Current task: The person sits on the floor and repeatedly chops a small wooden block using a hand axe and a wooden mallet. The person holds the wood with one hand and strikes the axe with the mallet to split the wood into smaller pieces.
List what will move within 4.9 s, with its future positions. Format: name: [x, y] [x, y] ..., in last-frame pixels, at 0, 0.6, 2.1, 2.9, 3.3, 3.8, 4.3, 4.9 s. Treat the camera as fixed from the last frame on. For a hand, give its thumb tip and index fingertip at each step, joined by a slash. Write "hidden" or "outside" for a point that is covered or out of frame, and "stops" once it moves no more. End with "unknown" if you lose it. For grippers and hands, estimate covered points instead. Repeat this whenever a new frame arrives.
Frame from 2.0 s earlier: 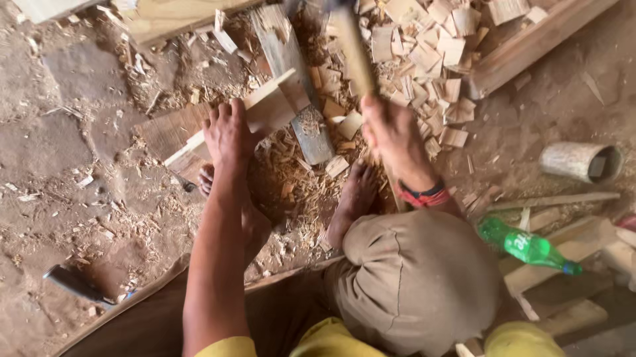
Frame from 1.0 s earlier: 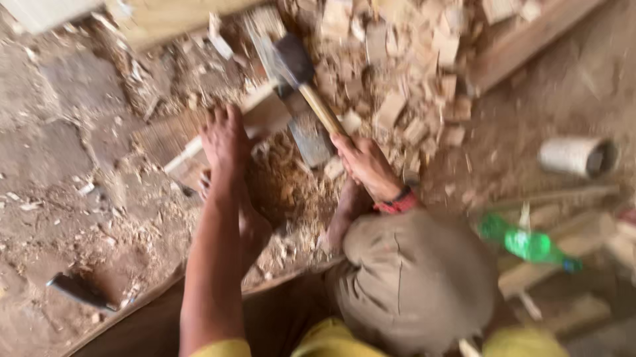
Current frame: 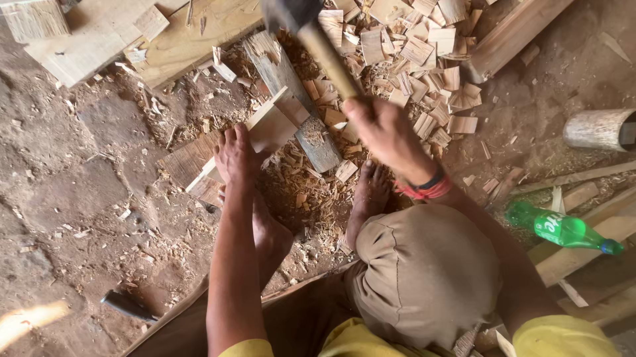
wooden-handled hand axe (adze): [326, 55] [322, 53] [307, 118] [318, 115] [324, 113] [324, 115] stops
short wooden block with notched ends: [248, 142] [247, 143] [224, 142] [220, 140] [227, 135] [225, 136] [228, 132] [232, 129]
left hand: [275, 155]/[241, 127] [275, 154]/[242, 130] [257, 142]/[221, 111] [266, 128]/[242, 80] [278, 108]/[281, 90] [278, 117]/[281, 77] [286, 109]/[282, 95] [268, 78]/[266, 76]
right hand: [359, 112]/[357, 126] [348, 110]/[348, 123] [339, 143]/[340, 147] [349, 138]/[364, 153] [354, 140]/[362, 155] [351, 140]/[355, 157] [351, 145]/[355, 161] [353, 142]/[344, 141]

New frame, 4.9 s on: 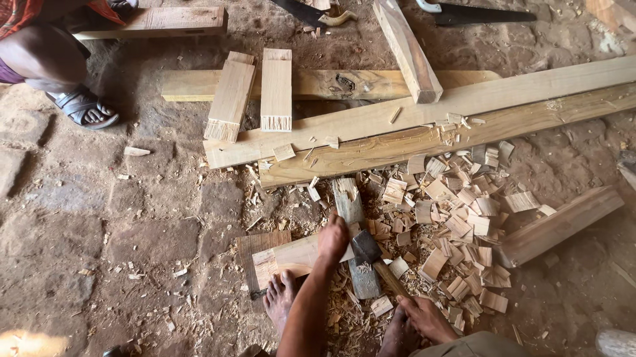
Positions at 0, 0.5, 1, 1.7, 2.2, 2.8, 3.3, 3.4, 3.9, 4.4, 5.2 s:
wooden-handled hand axe (adze): [381, 269] [378, 266] [378, 267] [379, 266] [376, 268] [381, 285] [376, 287] [375, 287] [373, 283] [376, 284] [399, 231]
short wooden block with notched ends: [303, 254] [303, 253] [301, 252] [303, 251] [304, 251] [307, 249] [299, 241] [301, 242] [305, 251] [304, 250] [308, 259]
left hand: [344, 226]/[342, 225] [354, 251]/[354, 238] [351, 248]/[350, 240] [346, 263]/[355, 229] [318, 264]/[325, 222] [316, 248]/[317, 239] [310, 233]/[310, 241] [310, 237]/[309, 242] [330, 274]/[322, 227] [324, 278]/[328, 224] [324, 271]/[320, 245]
right hand: [402, 293]/[391, 293] [395, 292]/[394, 305] [399, 293]/[399, 312] [397, 293]/[392, 301] [395, 291]/[401, 302] [395, 314]/[395, 318] [397, 319]/[397, 330] [396, 318]/[397, 330] [387, 314]/[390, 318] [386, 313]/[390, 317] [414, 273]/[408, 283]

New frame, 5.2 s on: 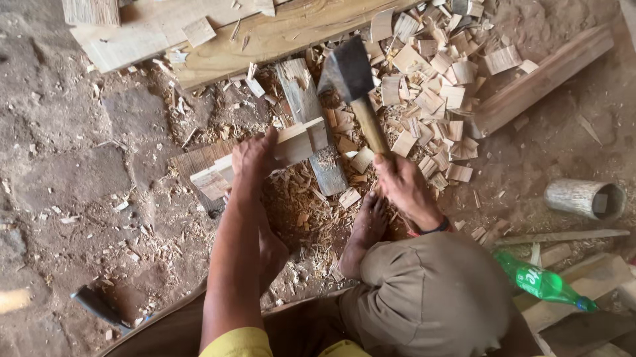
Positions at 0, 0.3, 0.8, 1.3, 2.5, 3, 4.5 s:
wooden-handled hand axe (adze): [366, 114] [345, 142] [341, 141] [336, 122] [408, 70] [423, 92] [431, 96]
short wooden block with notched ends: [261, 159] [256, 164] [253, 157] [245, 144] [253, 150] [256, 144] [236, 134]
left hand: [283, 167]/[273, 139] [284, 171]/[270, 136] [287, 164]/[269, 137] [274, 152]/[255, 118] [282, 158]/[260, 117] [203, 142]/[181, 113] [241, 182]/[249, 134]
right hand: [384, 163]/[377, 172] [360, 170]/[364, 187] [357, 169]/[357, 185] [354, 158]/[353, 166] [387, 87]/[394, 87] [398, 96]/[403, 99] [410, 94]/[409, 99]

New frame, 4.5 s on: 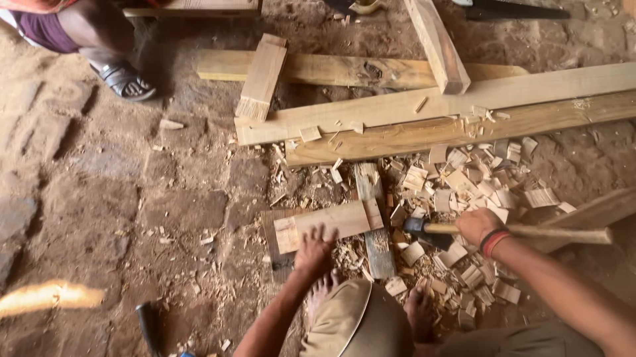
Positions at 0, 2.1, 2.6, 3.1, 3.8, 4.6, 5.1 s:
wooden-handled hand axe (adze): [487, 230] [485, 222] [486, 224] [481, 221] [471, 213] [456, 244] [443, 203]
short wooden block with notched ends: [328, 225] [314, 194] [326, 221] [333, 214] [335, 228] [332, 230] [329, 227]
left hand: [324, 263]/[339, 227] [316, 201]/[316, 203] [341, 243]/[334, 202] [322, 233]/[341, 206] [316, 233]/[310, 230] [337, 240]/[328, 225] [332, 239]/[325, 222]
right hand: [468, 225]/[467, 229] [455, 204]/[461, 208] [457, 206]/[458, 208] [453, 218]/[455, 220] [461, 217]/[460, 216] [462, 263]/[463, 256] [463, 253]/[462, 242]

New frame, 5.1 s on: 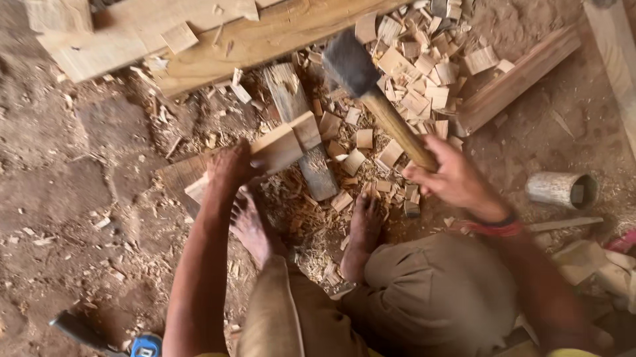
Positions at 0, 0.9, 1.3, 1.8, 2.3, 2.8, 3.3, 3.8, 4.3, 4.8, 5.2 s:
wooden-handled hand axe (adze): [383, 109] [316, 133] [319, 127] [327, 125] [329, 128] [322, 129] [331, 139] [334, 148] [334, 148] [337, 156] [342, 160]
short wooden block with notched ends: [255, 159] [244, 163] [244, 156] [243, 146] [248, 147] [245, 147] [248, 144] [253, 146] [255, 148] [259, 148] [262, 149]
left hand: [264, 174]/[249, 155] [265, 175]/[242, 147] [257, 169]/[233, 134] [259, 161]/[236, 134] [265, 159]/[238, 126] [259, 161]/[233, 129] [263, 158]/[238, 132] [257, 148]/[254, 140] [271, 146]/[255, 137] [266, 145]/[259, 142] [268, 142]/[265, 139]
right hand: [411, 170]/[409, 154] [339, 168]/[344, 174] [343, 161]/[345, 165] [353, 159]/[356, 167] [354, 162]/[345, 155] [346, 156]/[349, 160] [347, 170]/[350, 173] [353, 177]/[348, 176] [347, 175]/[346, 180] [347, 182]/[342, 180] [347, 184]/[346, 188]

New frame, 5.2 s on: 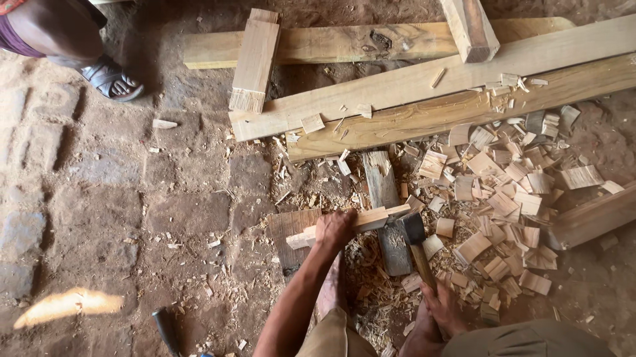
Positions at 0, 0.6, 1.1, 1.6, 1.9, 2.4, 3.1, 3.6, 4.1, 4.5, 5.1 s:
wooden-handled hand axe (adze): [419, 255] [419, 252] [418, 252] [417, 252] [416, 253] [419, 255] [421, 255] [420, 251] [423, 261] [425, 261] [426, 267]
left hand: [355, 221]/[353, 218] [352, 227]/[348, 215] [352, 230]/[345, 216] [353, 231]/[346, 213] [354, 230]/[346, 215] [358, 232]/[348, 216] [358, 231]/[345, 215] [357, 231]/[347, 217] [359, 237]/[350, 221] stops
right hand: [421, 279]/[419, 284] [423, 281]/[421, 285] [423, 281]/[421, 283] [421, 281]/[422, 289] [422, 282]/[422, 287] [424, 284]/[423, 286] [425, 283]/[426, 292] [426, 287]/[429, 295] [428, 294]/[432, 295] [428, 299]/[434, 295] [427, 300]/[434, 298]

